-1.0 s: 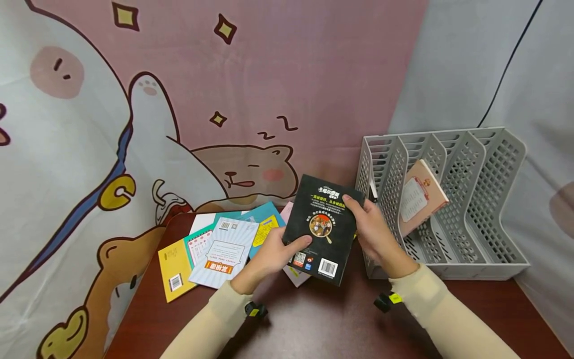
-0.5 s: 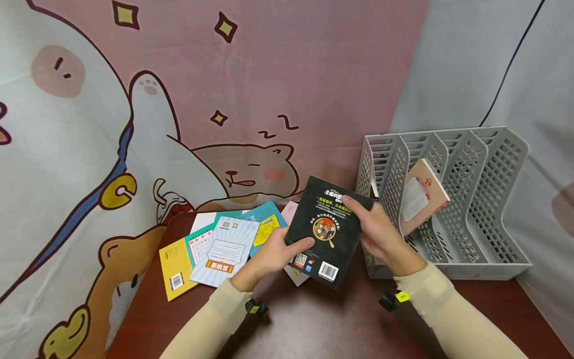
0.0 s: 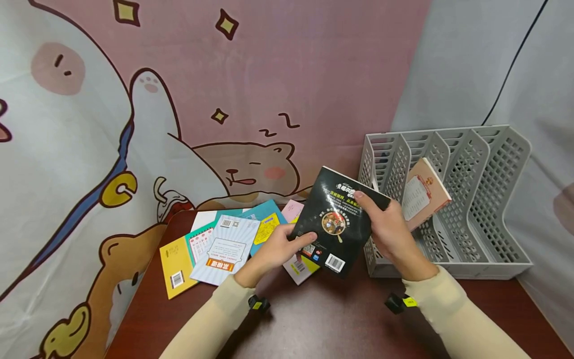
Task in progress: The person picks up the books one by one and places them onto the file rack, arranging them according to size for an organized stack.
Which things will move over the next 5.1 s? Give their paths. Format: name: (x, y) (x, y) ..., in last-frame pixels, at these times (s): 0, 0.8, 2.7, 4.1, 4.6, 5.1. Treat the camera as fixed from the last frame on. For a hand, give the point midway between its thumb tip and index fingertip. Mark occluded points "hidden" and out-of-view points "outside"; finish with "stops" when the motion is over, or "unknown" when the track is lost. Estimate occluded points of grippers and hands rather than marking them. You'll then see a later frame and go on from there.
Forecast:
black book: (335, 221) (385, 211) hidden (383, 184) (379, 189) (377, 196)
left hand: (320, 237) (328, 241) (378, 244) stops
right hand: (357, 192) (412, 186) unknown

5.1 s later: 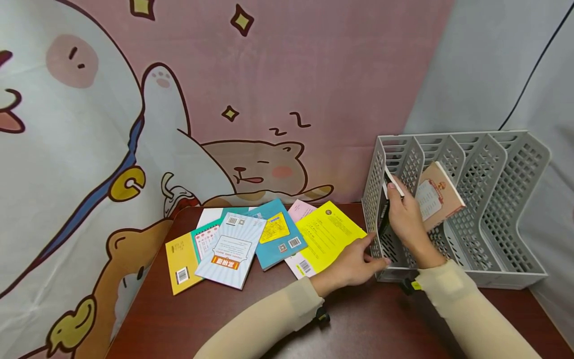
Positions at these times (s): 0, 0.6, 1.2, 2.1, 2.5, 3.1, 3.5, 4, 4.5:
left hand: (387, 248) (386, 248) (386, 248) (386, 246) (370, 239) (332, 242) (304, 244) (271, 248) (240, 260)
right hand: (395, 177) (393, 182) (381, 191) (399, 203) (385, 217) (343, 242) (321, 245) (293, 239) (270, 231)

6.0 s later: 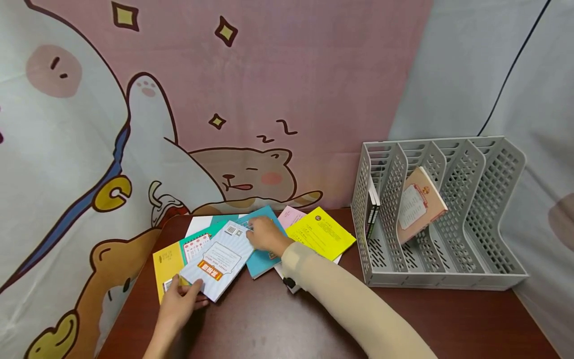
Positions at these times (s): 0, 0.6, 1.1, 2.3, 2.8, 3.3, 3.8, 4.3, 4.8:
pale blue striped book with orange title: (218, 260) (231, 241) (265, 219) (299, 248) (302, 247) (300, 228) (299, 221) (302, 232) (306, 234)
left hand: (194, 278) (198, 251) (228, 217) (280, 217) (281, 212) (284, 205) (291, 215) (295, 222) (300, 225)
right hand: (249, 227) (266, 224) (297, 200) (324, 227) (315, 236) (317, 222) (317, 218) (322, 204) (320, 199)

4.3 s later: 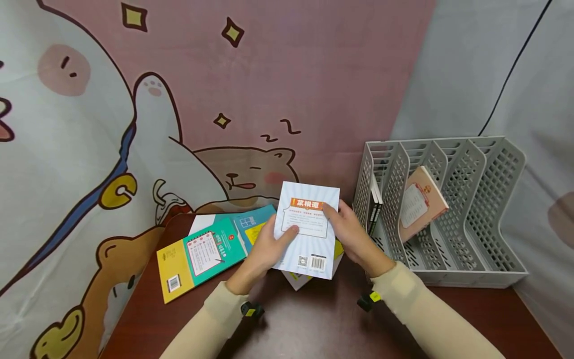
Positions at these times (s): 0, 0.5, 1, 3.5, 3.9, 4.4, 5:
pale blue striped book with orange title: (306, 229) (310, 232) (320, 226) (477, 202) (468, 187) (446, 180) (419, 190)
left hand: (299, 220) (304, 223) (309, 226) (376, 247) stops
right hand: (324, 203) (323, 198) (336, 193) (519, 174) (505, 167) (471, 163) (435, 171)

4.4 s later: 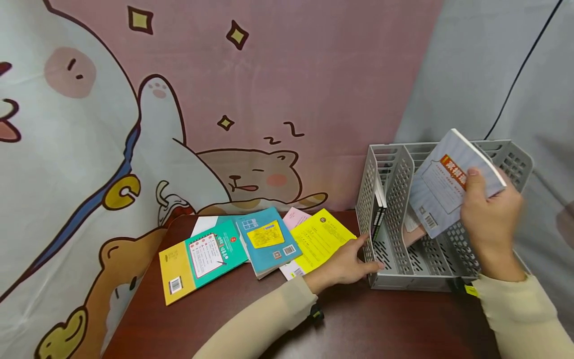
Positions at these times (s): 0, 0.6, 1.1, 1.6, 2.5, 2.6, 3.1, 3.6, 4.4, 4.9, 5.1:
pale blue striped book with orange title: (451, 183) (424, 194) (415, 202) (412, 207) (406, 209) (423, 206) stops
left hand: (380, 249) (380, 249) (379, 249) (379, 249) (380, 249) (380, 249) (369, 251) (339, 235) (268, 198) (262, 208) (262, 210)
right hand: (476, 166) (440, 174) (430, 179) (420, 188) (420, 181) (422, 182) (393, 208) (351, 234) (298, 255) (284, 268) (282, 269)

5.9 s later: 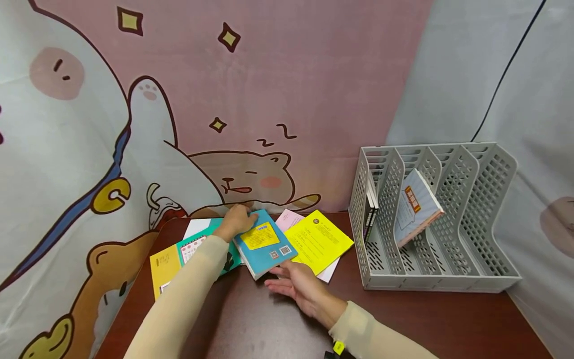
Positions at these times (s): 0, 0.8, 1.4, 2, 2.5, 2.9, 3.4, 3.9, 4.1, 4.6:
blue book with yellow label: (263, 242) (296, 230) (302, 241) (303, 258) (304, 253) (303, 230) (313, 216) (311, 220) (314, 225) (317, 230)
left hand: (255, 213) (275, 210) (280, 220) (296, 221) (292, 217) (289, 203) (307, 221) (304, 225) (307, 229) (310, 232)
right hand: (280, 265) (327, 223) (332, 226) (315, 249) (315, 243) (320, 225) (328, 216) (329, 208) (335, 196) (331, 197)

